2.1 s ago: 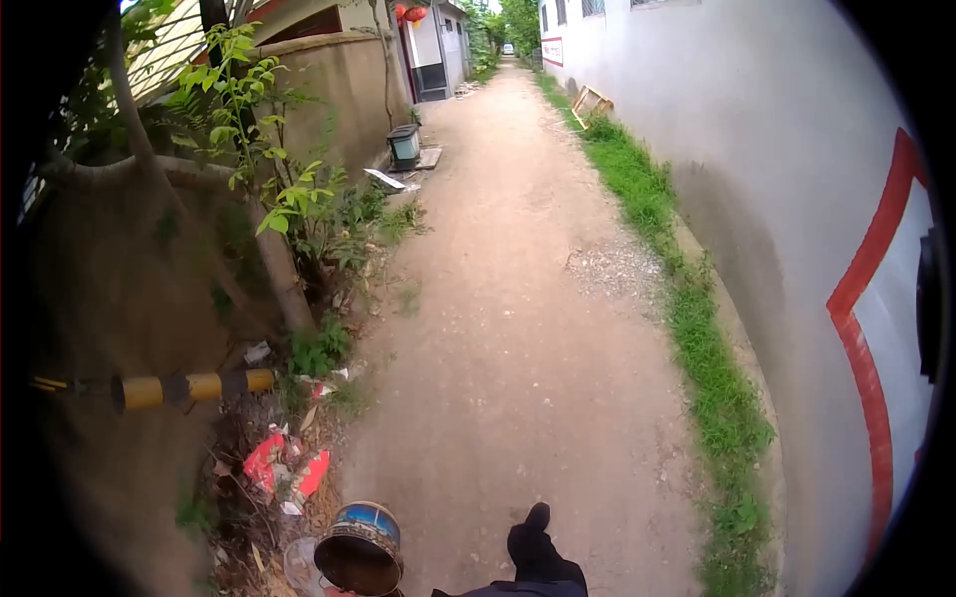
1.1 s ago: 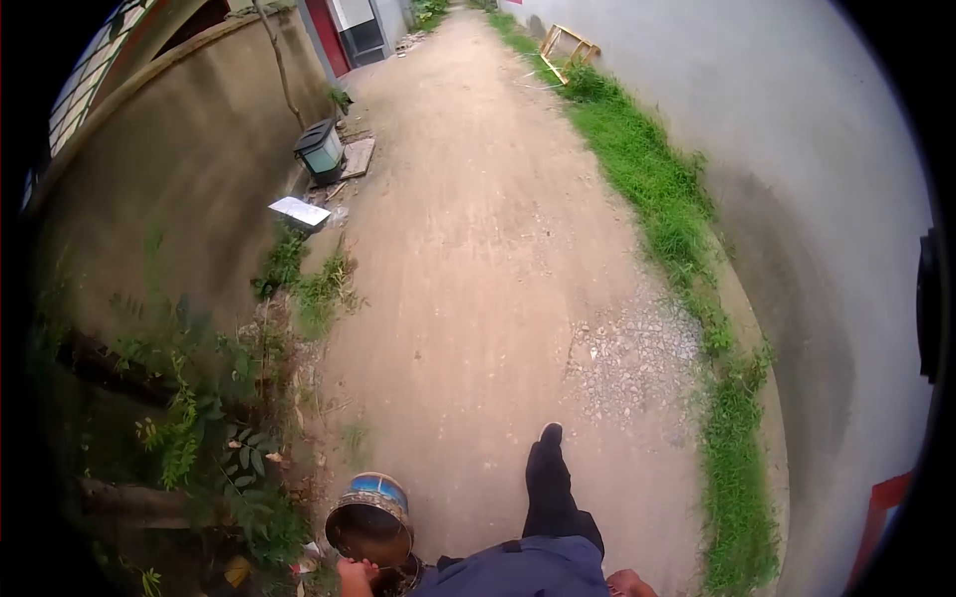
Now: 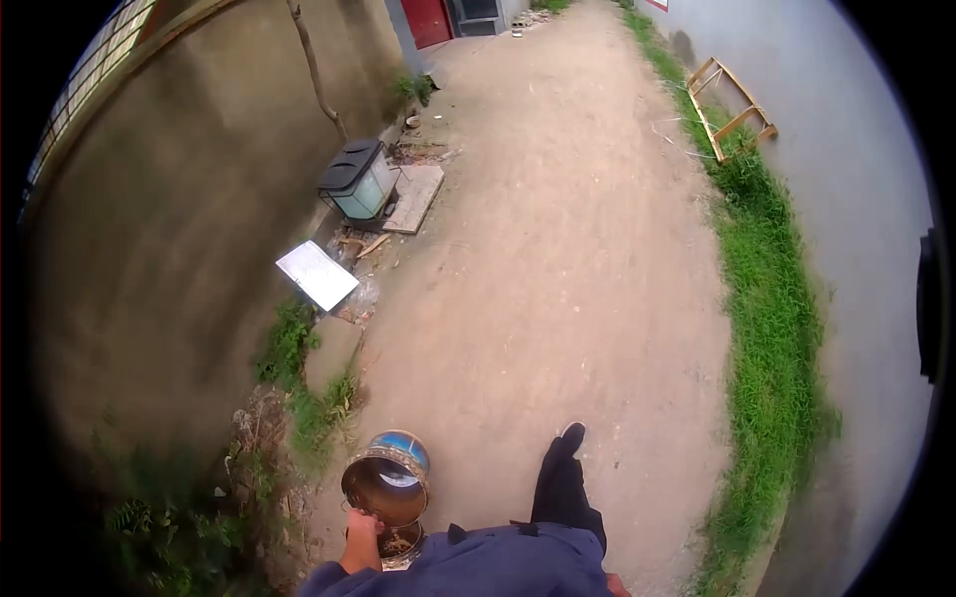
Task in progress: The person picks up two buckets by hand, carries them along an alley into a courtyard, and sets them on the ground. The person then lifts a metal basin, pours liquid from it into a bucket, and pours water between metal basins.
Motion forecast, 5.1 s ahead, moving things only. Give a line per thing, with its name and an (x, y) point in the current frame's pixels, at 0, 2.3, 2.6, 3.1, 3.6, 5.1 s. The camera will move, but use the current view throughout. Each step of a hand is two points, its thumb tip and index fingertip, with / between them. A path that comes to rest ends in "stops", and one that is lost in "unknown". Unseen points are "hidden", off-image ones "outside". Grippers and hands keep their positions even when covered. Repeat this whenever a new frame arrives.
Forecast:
blue bucket: (387, 478) hidden (480, 63) (471, 61) (460, 47) (396, 38)
dirty white bucket: (399, 545) hidden hidden hidden (478, 43) hidden

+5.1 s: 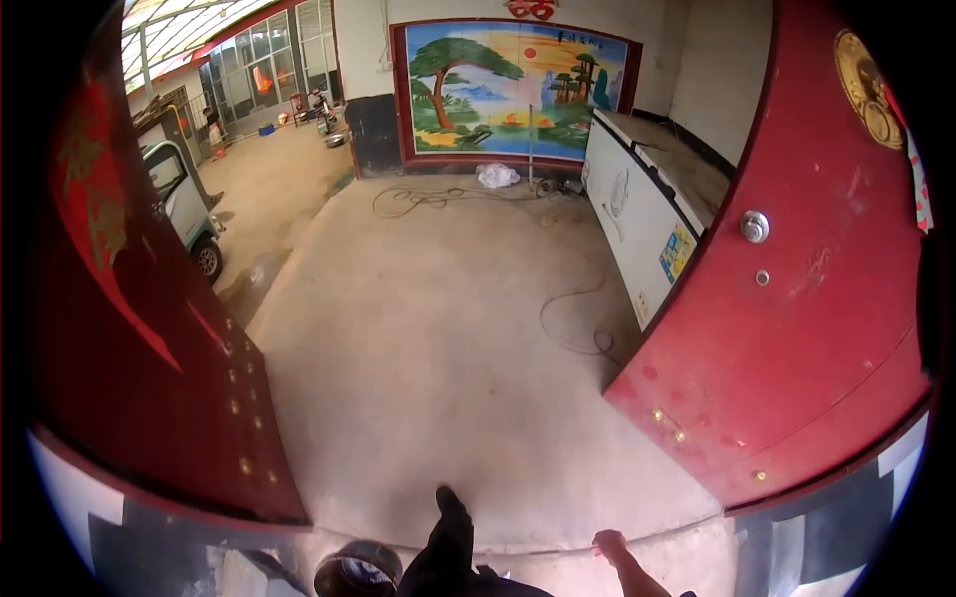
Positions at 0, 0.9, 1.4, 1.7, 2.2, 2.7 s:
blue bucket: (358, 572) (305, 330) (306, 278) (289, 244) (286, 181) (273, 191)
left hand: (329, 584)/(333, 588) (312, 359)/(310, 364) (303, 281)/(303, 288) (296, 249)/(295, 254) (286, 182)/(288, 184) (274, 191)/(272, 193)
right hand: (596, 538)/(593, 539) (502, 326)/(503, 330) (453, 268)/(455, 275) (412, 217)/(413, 221) (376, 166)/(375, 167) (348, 169)/(350, 173)

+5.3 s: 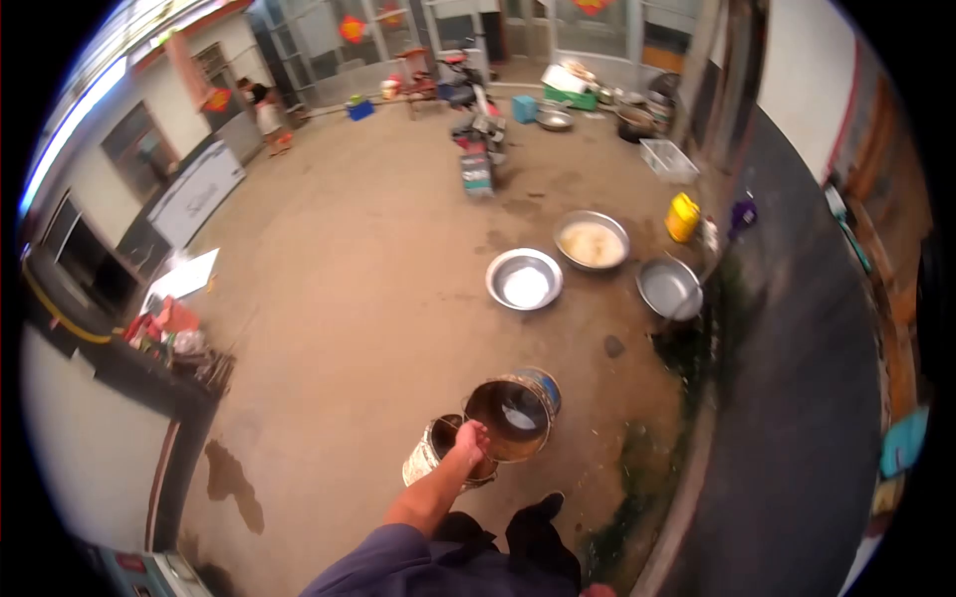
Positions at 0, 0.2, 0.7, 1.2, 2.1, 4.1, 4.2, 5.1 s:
blue bucket: (512, 413) (567, 401) (634, 402) (636, 409) (658, 392) stops
dirty white bucket: (441, 454) (500, 431) (578, 417) (577, 422) (594, 407) stops
left hand: (481, 425)/(480, 427) (540, 404)/(540, 408) (624, 394)/(625, 393) (610, 406)/(612, 405) (549, 402)/(547, 407) (429, 171)/(430, 173) (432, 167)/(433, 168) unknown
right hand: (598, 589)/(595, 587) (631, 571)/(630, 569) outside (581, 556)/(581, 555) (595, 539)/(596, 537) (496, 221)/(497, 227) (491, 213)/(492, 218) unknown

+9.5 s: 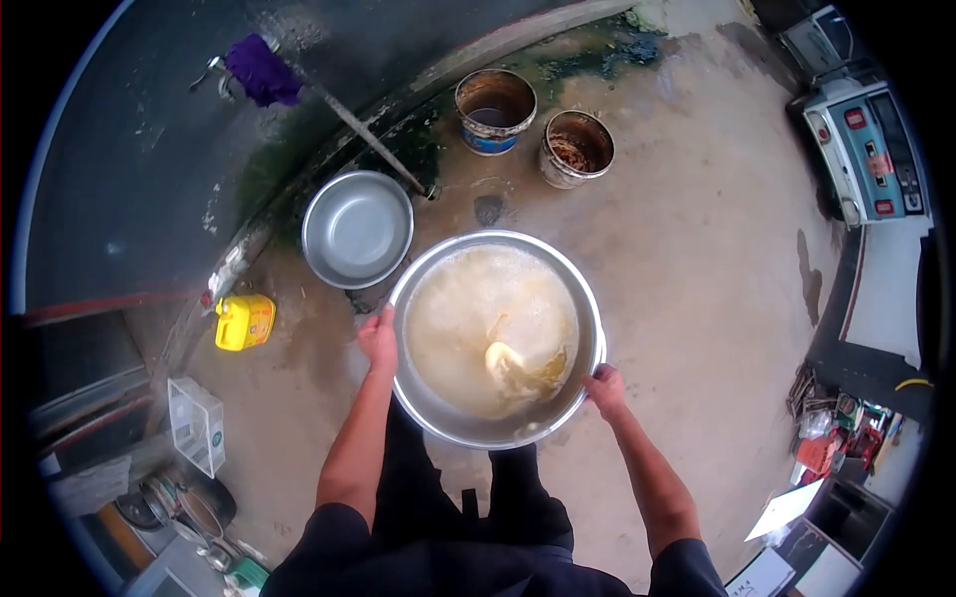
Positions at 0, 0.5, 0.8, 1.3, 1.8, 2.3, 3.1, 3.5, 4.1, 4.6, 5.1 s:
large metal basin: (494, 339) (543, 242) (546, 200) (525, 153) (523, 144) (526, 136) (528, 130) (531, 116) (528, 112) (526, 98) (518, 59)
left hand: (387, 308)/(391, 324) (453, 178)/(449, 197) (448, 155)/(442, 168) (448, 119)/(435, 131) (441, 122)/(431, 134) (443, 125)/(438, 134) (446, 122)/(445, 132) (449, 112)/(446, 122) (446, 122)/(440, 131) (452, 123)/(441, 126) (477, 109)/(474, 104)
right hand: (586, 378)/(587, 377) (621, 321)/(620, 323) (631, 254)/(630, 259) (601, 196)/(602, 201) (601, 170)/(602, 175) (607, 150)/(606, 157) (611, 132)/(610, 140) (611, 111)/(611, 119) (605, 85)/(604, 93) (591, 60)/(592, 70) (577, 48)/(579, 55)

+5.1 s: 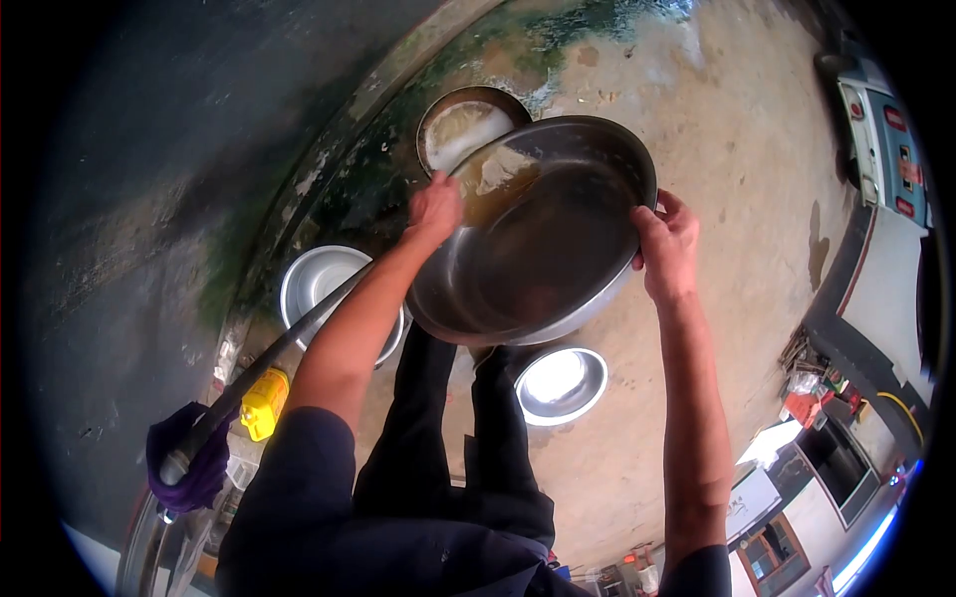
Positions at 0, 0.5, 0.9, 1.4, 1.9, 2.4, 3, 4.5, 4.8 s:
large metal basin: (530, 231) (548, 227) (532, 211) (535, 196) (509, 180) (546, 237) (503, 431) (348, 364) (353, 409)
thin metal stick: hidden (527, 177) (396, 179) hidden hidden hidden (382, 396) hidden hidden
left hand: (457, 202)/(450, 188) (521, 185)/(518, 187) (399, 201)/(392, 207) (433, 241)/(426, 239) (465, 273)/(462, 283) (448, 294)/(445, 279) (401, 427)/(396, 413) (322, 456)/(326, 452) (317, 437)/(322, 429)
right hand: (642, 208)/(639, 195) (655, 209)/(646, 200) (647, 198)/(639, 193) (632, 154)/(629, 160) (481, 75)/(496, 82) (665, 287)/(671, 275) (574, 468)/(568, 456) (401, 378)/(405, 374) (434, 435)/(439, 429)

